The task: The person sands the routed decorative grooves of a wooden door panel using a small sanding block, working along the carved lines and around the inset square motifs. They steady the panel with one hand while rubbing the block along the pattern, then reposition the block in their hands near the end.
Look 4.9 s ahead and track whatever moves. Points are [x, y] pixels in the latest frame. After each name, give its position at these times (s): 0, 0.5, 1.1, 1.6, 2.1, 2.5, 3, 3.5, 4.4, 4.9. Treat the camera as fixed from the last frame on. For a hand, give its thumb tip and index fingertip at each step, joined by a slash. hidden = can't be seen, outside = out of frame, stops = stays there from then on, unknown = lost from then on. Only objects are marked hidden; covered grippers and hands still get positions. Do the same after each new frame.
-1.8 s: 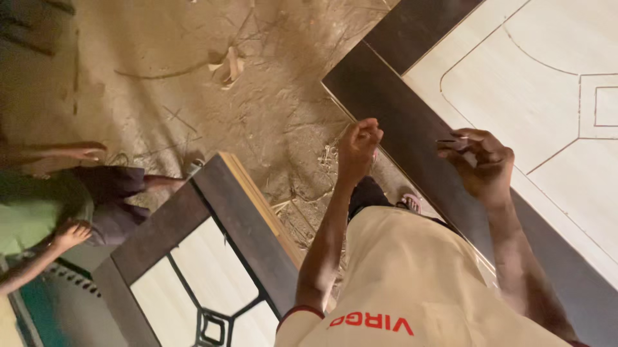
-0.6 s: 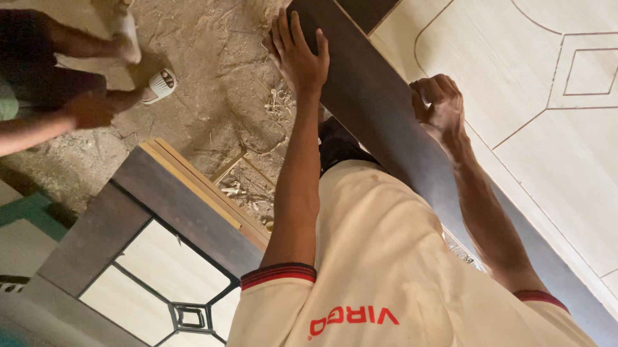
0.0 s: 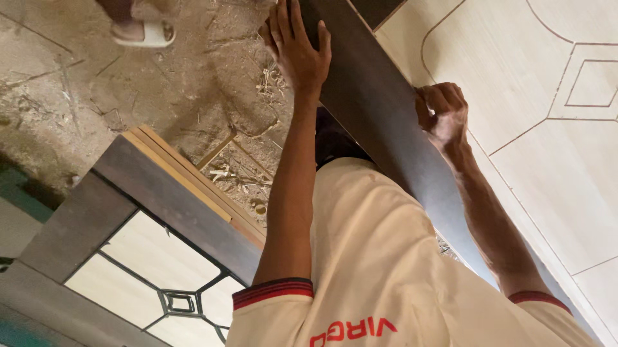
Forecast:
small folded brown sandpaper: [421, 94] [416, 85] [392, 47] [367, 2] outside [369, 19] [398, 65] [418, 93] [431, 120] [468, 164]
left hand: [322, 15]/outside [327, 18]/outside [332, 16]/outside [333, 17]/outside [334, 19]/outside [328, 13]/outside [325, 17]/outside [332, 14]/outside [380, 83]/[356, 61] [405, 101]/[382, 82]
right hand: [419, 97]/[420, 94] [413, 80]/[413, 82] [392, 41]/[391, 37] outside outside [364, 16]/[365, 12] [393, 65]/[395, 59] [414, 93]/[416, 88] [428, 124]/[428, 120] [467, 166]/[469, 162]

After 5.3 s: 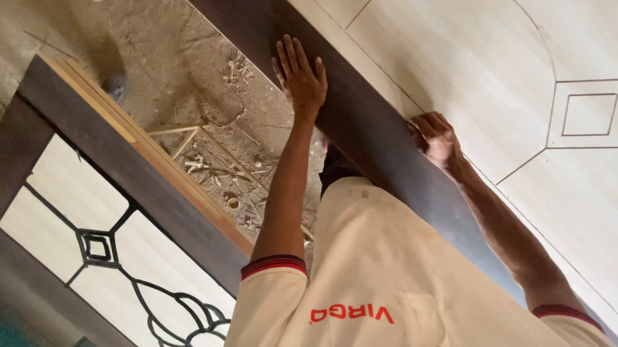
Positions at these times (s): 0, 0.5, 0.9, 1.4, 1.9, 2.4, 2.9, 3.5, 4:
small folded brown sandpaper: [412, 126] [350, 64] [360, 74] [451, 167] [415, 136] [409, 130] [490, 214] [434, 160] [492, 218]
left hand: [317, 50]/[290, 29] [322, 63]/[297, 43] [318, 57]/[293, 37] [349, 82]/[322, 64] [357, 98]/[332, 80] [353, 94]/[327, 75] [394, 138]/[370, 122] [402, 155]/[379, 140] [408, 151]/[382, 136]
right hand: [413, 126]/[410, 121] [350, 63]/[349, 61] [358, 74]/[358, 71] [448, 168]/[446, 163] [412, 138]/[414, 135] [405, 133]/[406, 130] [488, 215]/[489, 211] [429, 158]/[431, 157] [485, 217]/[487, 214]

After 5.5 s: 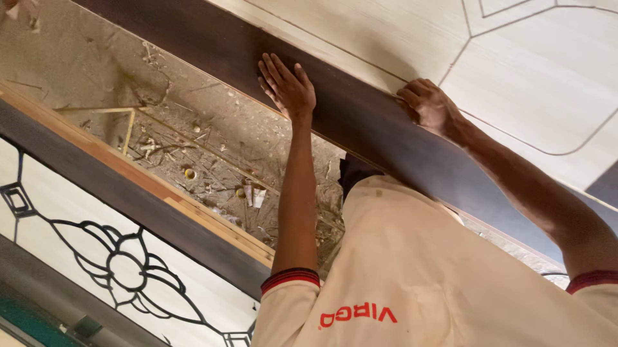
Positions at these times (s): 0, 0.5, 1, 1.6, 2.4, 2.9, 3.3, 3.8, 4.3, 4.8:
small folded brown sandpaper: [402, 100] [443, 116] [377, 80] [514, 157] [575, 190] outside [616, 292] [581, 319] [594, 306] [579, 220]
left hand: [297, 63]/[271, 52] [342, 81]/[314, 68] [341, 75]/[312, 61] [370, 104]/[344, 93] [396, 118]/[368, 106] [420, 123]/[405, 105] [606, 145]/outside outside unknown
right hand: [396, 101]/[398, 97] [442, 119]/[435, 110] [366, 84]/[364, 78] [510, 158]/[512, 153] [567, 187]/[569, 182] outside [608, 289]/[607, 286] [574, 314]/[575, 315] [588, 297]/[585, 304] [578, 212]/[577, 215]

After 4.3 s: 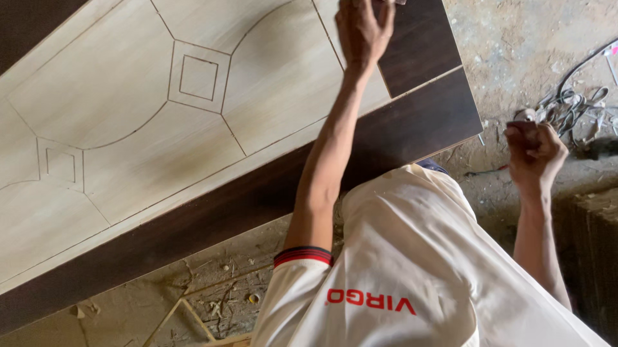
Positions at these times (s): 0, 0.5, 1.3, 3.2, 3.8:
small folded brown sandpaper: [523, 133] [423, 107] [404, 108] hidden [376, 81]
right hand: [512, 131]/[517, 138] [415, 105]/[419, 105] [397, 105]/[401, 102] outside [367, 79]/[377, 85]

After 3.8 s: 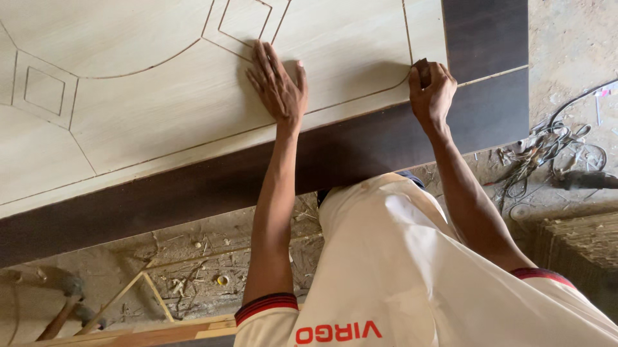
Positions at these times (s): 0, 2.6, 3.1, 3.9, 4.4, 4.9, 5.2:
small folded brown sandpaper: [422, 71] hidden hidden [422, 69] [430, 72] [399, 77] [374, 81]
left hand: [299, 57]/[261, 37] [237, 87]/[196, 90] [233, 90]/[197, 96] [267, 119]/[232, 118] [263, 122]/[238, 119] [266, 127]/[238, 129] [255, 139]/[228, 142]

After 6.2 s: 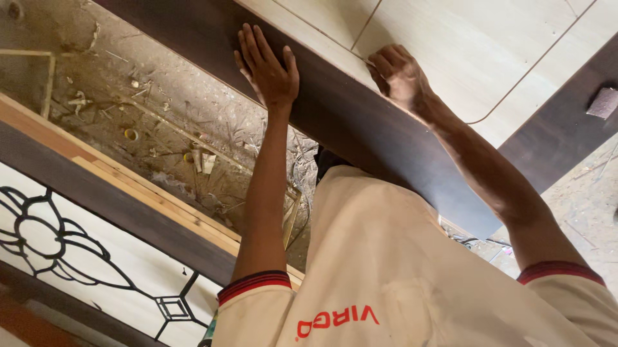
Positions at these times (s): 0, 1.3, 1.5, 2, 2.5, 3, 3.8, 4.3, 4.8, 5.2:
small folded brown sandpaper: [372, 65] outside [293, 3] outside outside outside outside outside outside outside
left hand: [284, 44]/[253, 25] outside outside outside outside outside outside outside outside outside
right hand: [376, 66]/[374, 64] outside outside outside outside outside outside outside outside outside

